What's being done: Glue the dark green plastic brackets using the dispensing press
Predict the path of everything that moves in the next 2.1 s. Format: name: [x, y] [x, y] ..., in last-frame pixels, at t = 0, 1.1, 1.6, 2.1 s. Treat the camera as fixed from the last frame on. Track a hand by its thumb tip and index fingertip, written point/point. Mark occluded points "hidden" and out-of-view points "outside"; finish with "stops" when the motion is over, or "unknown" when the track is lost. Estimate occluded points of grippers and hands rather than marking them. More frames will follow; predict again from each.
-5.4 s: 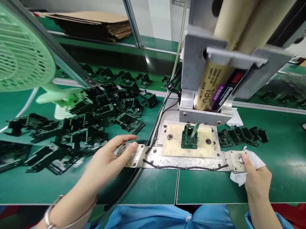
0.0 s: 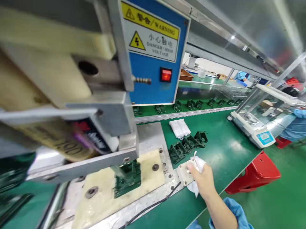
white wiping cloth: [197, 173] [196, 164] [196, 168] [200, 175]
right hand: [189, 164]/[188, 166] [184, 162]/[188, 166] [188, 163]/[188, 166] [192, 168]/[194, 170]

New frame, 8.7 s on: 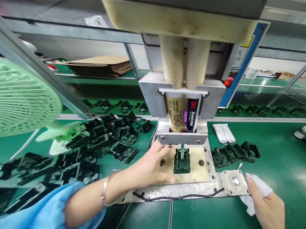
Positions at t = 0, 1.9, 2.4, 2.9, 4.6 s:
white wiping cloth: [256, 192] hidden hidden [246, 184] [250, 189]
left hand: [174, 179]/[174, 152] [124, 178]/[131, 174] [125, 178]/[132, 173] [124, 176]/[130, 172] [147, 175]/[143, 152]

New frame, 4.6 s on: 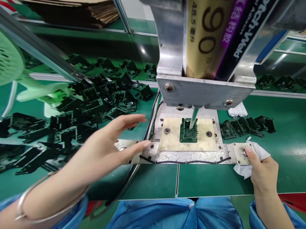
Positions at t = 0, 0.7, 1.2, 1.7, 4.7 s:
white wiping cloth: [252, 159] [255, 159] [209, 203] [227, 214] [253, 160]
dark green plastic bracket: [188, 130] [172, 176] [174, 217] [187, 194] hidden
left hand: [151, 143]/[144, 119] [185, 155]/[173, 166] [192, 194]/[178, 205] [183, 227]/[186, 176] [196, 146]/[192, 132]
right hand: [244, 147]/[247, 148] [250, 151]/[254, 149] outside/[204, 213] [217, 212]/[223, 222] [247, 151]/[241, 149]

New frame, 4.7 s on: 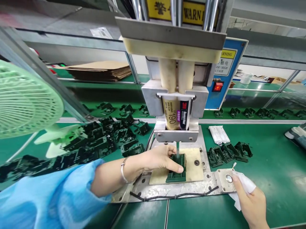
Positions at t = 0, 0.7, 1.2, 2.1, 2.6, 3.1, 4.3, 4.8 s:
white wiping cloth: [243, 188] [243, 187] [240, 184] [237, 184] [235, 177] [239, 186] [241, 184] [242, 185]
dark green plastic bracket: [176, 168] [179, 160] stops
left hand: [183, 174]/[182, 161] [186, 179]/[184, 152] [128, 173]/[132, 169] unknown
right hand: [234, 177]/[232, 177] [234, 178]/[234, 180] [228, 171]/[235, 177] [229, 170]/[230, 168] [226, 166]/[224, 166] [229, 172]/[233, 180] [229, 172]/[233, 171] [230, 173]/[235, 172]

